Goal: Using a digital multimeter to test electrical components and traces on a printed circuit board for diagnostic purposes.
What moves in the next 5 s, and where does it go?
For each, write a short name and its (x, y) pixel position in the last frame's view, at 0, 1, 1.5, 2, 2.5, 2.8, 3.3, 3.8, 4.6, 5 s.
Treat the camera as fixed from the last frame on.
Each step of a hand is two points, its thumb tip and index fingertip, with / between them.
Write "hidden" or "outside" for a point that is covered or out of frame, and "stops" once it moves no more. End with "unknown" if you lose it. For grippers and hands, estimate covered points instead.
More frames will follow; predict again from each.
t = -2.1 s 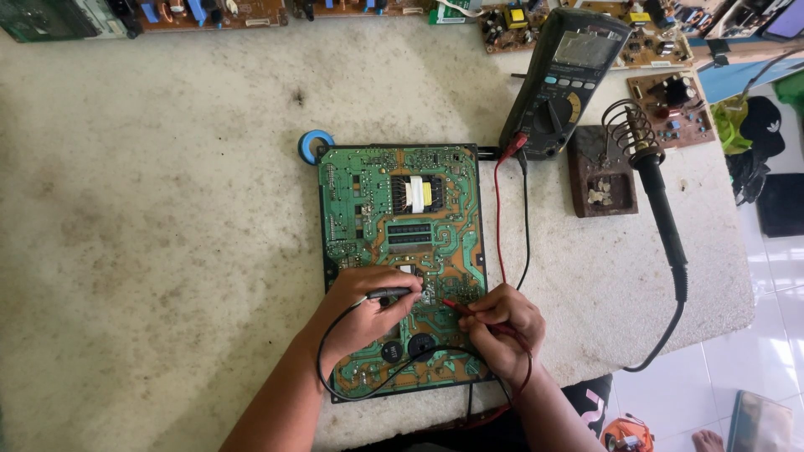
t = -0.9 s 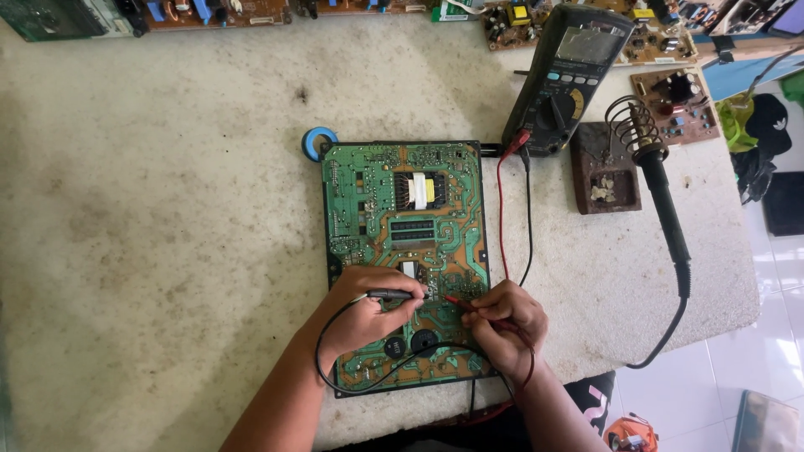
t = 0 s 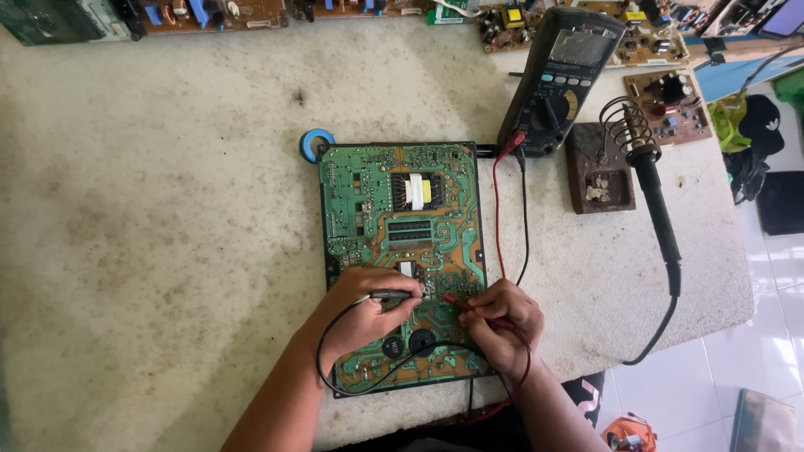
red multimeter probe: (470, 309) (469, 310) (470, 310) (489, 268) (484, 251) stops
left hand: (419, 301)/(420, 299) (418, 301)/(422, 300) (418, 301)/(421, 300) (414, 297)/(427, 295) (416, 296)/(428, 296) (415, 298)/(429, 297) (416, 299)/(429, 296) (416, 298)/(429, 296) (417, 298)/(428, 297) (411, 286)/(417, 281)
right hand: (468, 312)/(486, 325) (468, 310)/(486, 325) (468, 311)/(485, 325) (478, 273)/(490, 274) (476, 249)/(486, 254) stops

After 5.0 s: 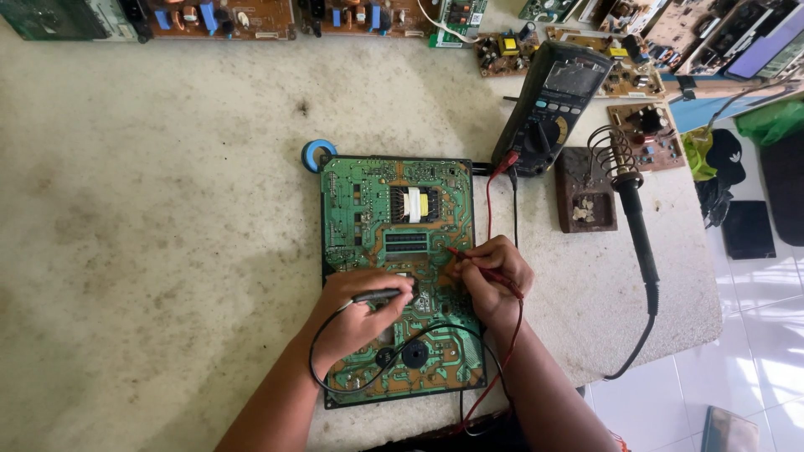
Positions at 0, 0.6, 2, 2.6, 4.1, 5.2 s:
black multimeter probe: (379, 294) (382, 291) (384, 292) (383, 293) (382, 291) (400, 275)
left hand: (406, 296)/(412, 292) (403, 282)/(411, 277) (403, 285)/(412, 282) (403, 286)/(411, 281) (402, 283)/(411, 276) (423, 262)/(429, 259)

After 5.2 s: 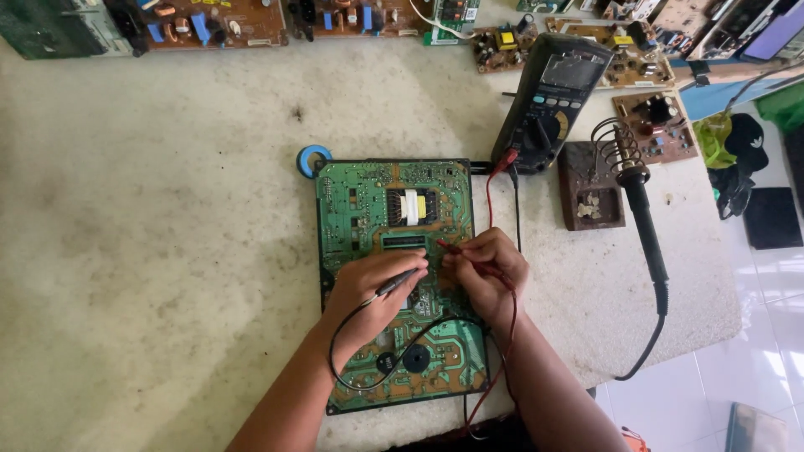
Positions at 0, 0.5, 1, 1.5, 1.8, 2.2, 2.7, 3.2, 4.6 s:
black multimeter probe: (397, 280) (398, 272) (399, 273) (397, 273) (397, 274) (397, 273) (397, 273) (391, 267) (397, 264)
left hand: (420, 267)/(427, 263) (419, 259)/(430, 253) (417, 258)/(431, 255) (418, 259)/(429, 257) (418, 258)/(429, 254) (417, 259)/(429, 254) (416, 260)/(429, 251) (416, 257)/(422, 248) (417, 252)/(426, 246)

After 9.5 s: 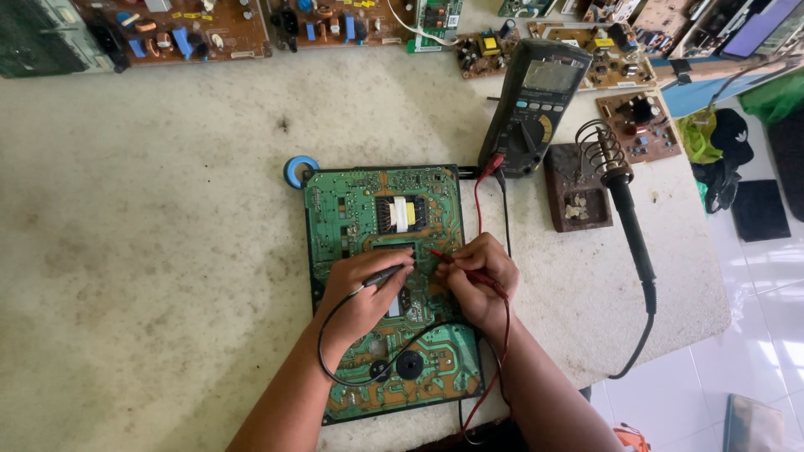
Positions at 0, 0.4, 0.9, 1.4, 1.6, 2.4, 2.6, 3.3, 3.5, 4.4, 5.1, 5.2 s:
black multimeter probe: (383, 275) (384, 278) (390, 279) (390, 279) (390, 280) (391, 280) (391, 281) (390, 280) (391, 279) (381, 265) (399, 253) (398, 254)
left hand: (406, 263)/(414, 257) (407, 263)/(415, 259) (410, 265)/(420, 259) (410, 264)/(419, 258) (409, 264)/(420, 257) (409, 265)/(420, 260) (410, 266)/(420, 261) (410, 265)/(419, 262) (410, 264)/(420, 262) (409, 253)/(415, 248) (421, 245)/(430, 236) (421, 245)/(430, 236)

